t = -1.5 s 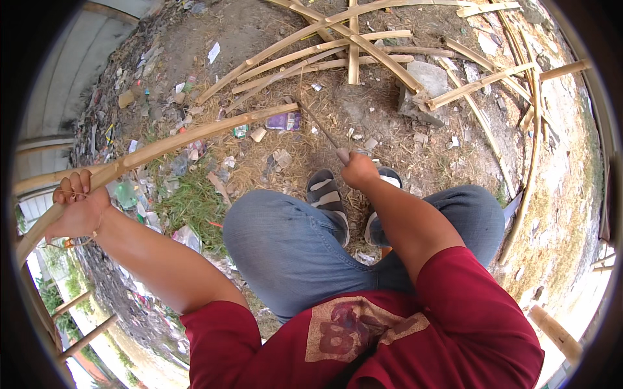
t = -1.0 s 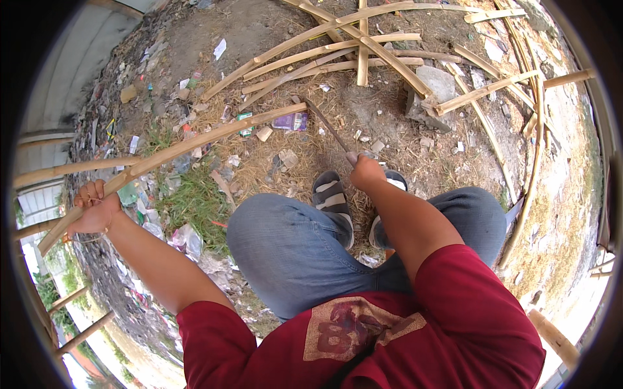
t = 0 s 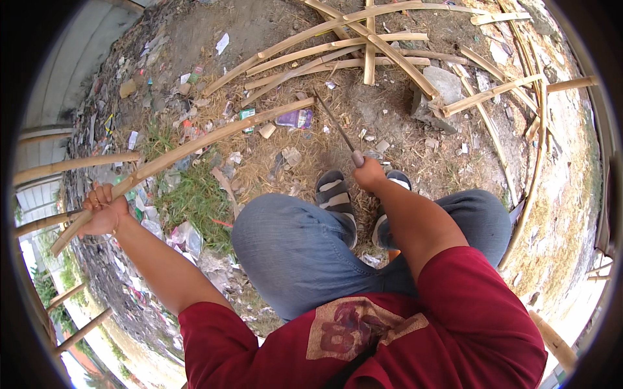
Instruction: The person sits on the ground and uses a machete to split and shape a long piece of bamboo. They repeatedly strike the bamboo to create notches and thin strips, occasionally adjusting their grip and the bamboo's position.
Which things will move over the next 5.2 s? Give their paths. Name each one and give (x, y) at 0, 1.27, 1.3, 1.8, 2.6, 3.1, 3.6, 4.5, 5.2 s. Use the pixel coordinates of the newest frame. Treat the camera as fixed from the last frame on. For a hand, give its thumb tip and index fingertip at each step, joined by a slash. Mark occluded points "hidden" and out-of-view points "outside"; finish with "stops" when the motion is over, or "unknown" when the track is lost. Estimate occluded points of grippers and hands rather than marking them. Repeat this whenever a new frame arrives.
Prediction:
long split bamboo strip: (175, 155) (165, 173) (163, 173) (168, 203) (164, 173) (183, 111) (179, 117) (169, 141) (170, 138)
machete: (343, 133) (316, 95) (308, 88) (339, 115) (347, 59) (264, 80) (246, 90) (231, 101) (294, 96)
left hand: (76, 242)/(93, 208) (79, 276)/(94, 228) (78, 280)/(92, 232) (89, 341)/(97, 312) (102, 363)/(102, 344) (93, 221)/(117, 151) (76, 248)/(100, 175) (63, 269)/(89, 194) (62, 262)/(90, 190)
right hand: (355, 171)/(358, 169) (327, 146)/(330, 142) (325, 145)/(328, 139) (364, 152)/(366, 145) (356, 114)/(363, 103) (334, 136)/(334, 122) (332, 140)/(335, 126) (312, 156)/(309, 139) (338, 147)/(339, 136)

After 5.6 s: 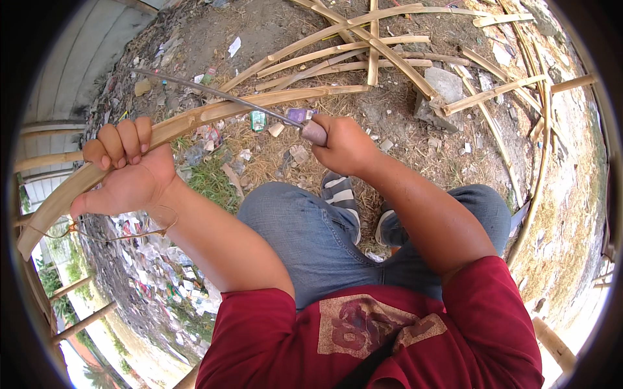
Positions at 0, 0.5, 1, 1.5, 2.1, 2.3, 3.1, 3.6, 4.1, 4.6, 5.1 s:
long split bamboo strip: (190, 120) (194, 118) (190, 118) (178, 133) (158, 155) (165, 175) (167, 162) (152, 178) (167, 167) (173, 174) (128, 142)
machete: (248, 104) (275, 92) (349, 103) (294, 100) (278, 110) (256, 116) (256, 119) (256, 117) (249, 125) (237, 101) (227, 46)
left hand: (72, 225)/(108, 165) (75, 220)/(111, 162) (74, 219)/(111, 157) (50, 244)/(54, 185) unknown
right hand: (323, 147)/(322, 134) (319, 144)/(319, 135) (344, 134)/(348, 135) (319, 153)/(321, 150) (316, 163)/(317, 155) (311, 170)/(308, 161) (294, 175)/(296, 168) (279, 173)/(283, 168) (278, 180)/(283, 178) (280, 166)/(280, 155) (284, 123)/(295, 107)

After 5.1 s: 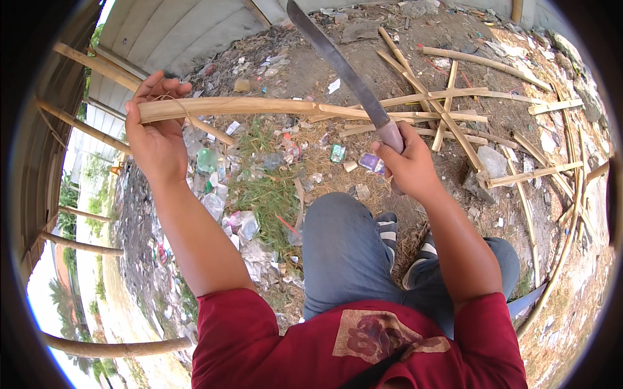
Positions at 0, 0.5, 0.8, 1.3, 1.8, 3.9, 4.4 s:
long split bamboo strip: (282, 106) (274, 110) (260, 111) (262, 97) (265, 117) (286, 118) (285, 105)
machete: (355, 84) (307, 54) (252, 69) (253, 62) (261, 77) (354, 125) (368, 131)
left hand: (128, 103)/(163, 76) (120, 125)/(191, 87) (209, 125)/(210, 92) (127, 184)/(126, 174) (139, 120)/(177, 82) (89, 88)/(94, 95) (110, 60)/(119, 77)
right hand: (376, 145)/(384, 139) (333, 119)/(347, 99) (300, 116)/(312, 95) (293, 106)/(307, 89) (301, 118)/(315, 99) (378, 175)/(384, 164) (390, 180)/(396, 170)

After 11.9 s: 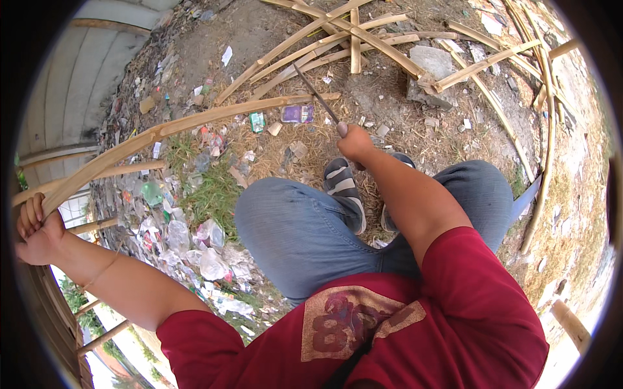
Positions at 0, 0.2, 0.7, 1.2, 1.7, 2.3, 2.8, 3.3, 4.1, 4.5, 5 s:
long split bamboo strip: (161, 130) (160, 131) (161, 129) (161, 127) (164, 131) (162, 128) (161, 130) (162, 128) (162, 113) (162, 107) (163, 100)
machete: (323, 104) (324, 104) (312, 106) (320, 108) (308, 109) (336, 111) (330, 109) (307, 102) (326, 86) (362, 96) (339, 87)
right hand: (337, 139)/(343, 138) (335, 131)/(343, 135) (328, 139)/(334, 139) (334, 141)/(339, 141) (323, 148)/(327, 147) (336, 143)/(341, 144) (330, 141)/(335, 145) (317, 133)/(322, 136) (348, 106)/(347, 99) (383, 113)/(376, 106) (362, 104)/(374, 90)

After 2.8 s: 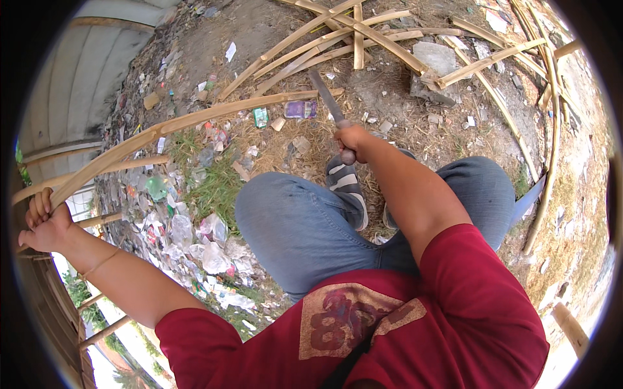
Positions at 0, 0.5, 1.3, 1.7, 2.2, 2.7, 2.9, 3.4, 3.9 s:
long split bamboo strip: (164, 127) (165, 125) (164, 110) (165, 105) (165, 97) (164, 110) stops
machete: (332, 105) (308, 98) (327, 82) (363, 92) (339, 83) (367, 94) (365, 98) (373, 100) (378, 106)
right hand: (332, 137)/(337, 141) (318, 129)/(323, 132) (348, 102)/(347, 95) (384, 109)/(377, 102) (362, 100)/(374, 86) (393, 104)/(402, 108) (392, 109)/(400, 115) (400, 108)/(406, 112) (389, 112)/(396, 118)

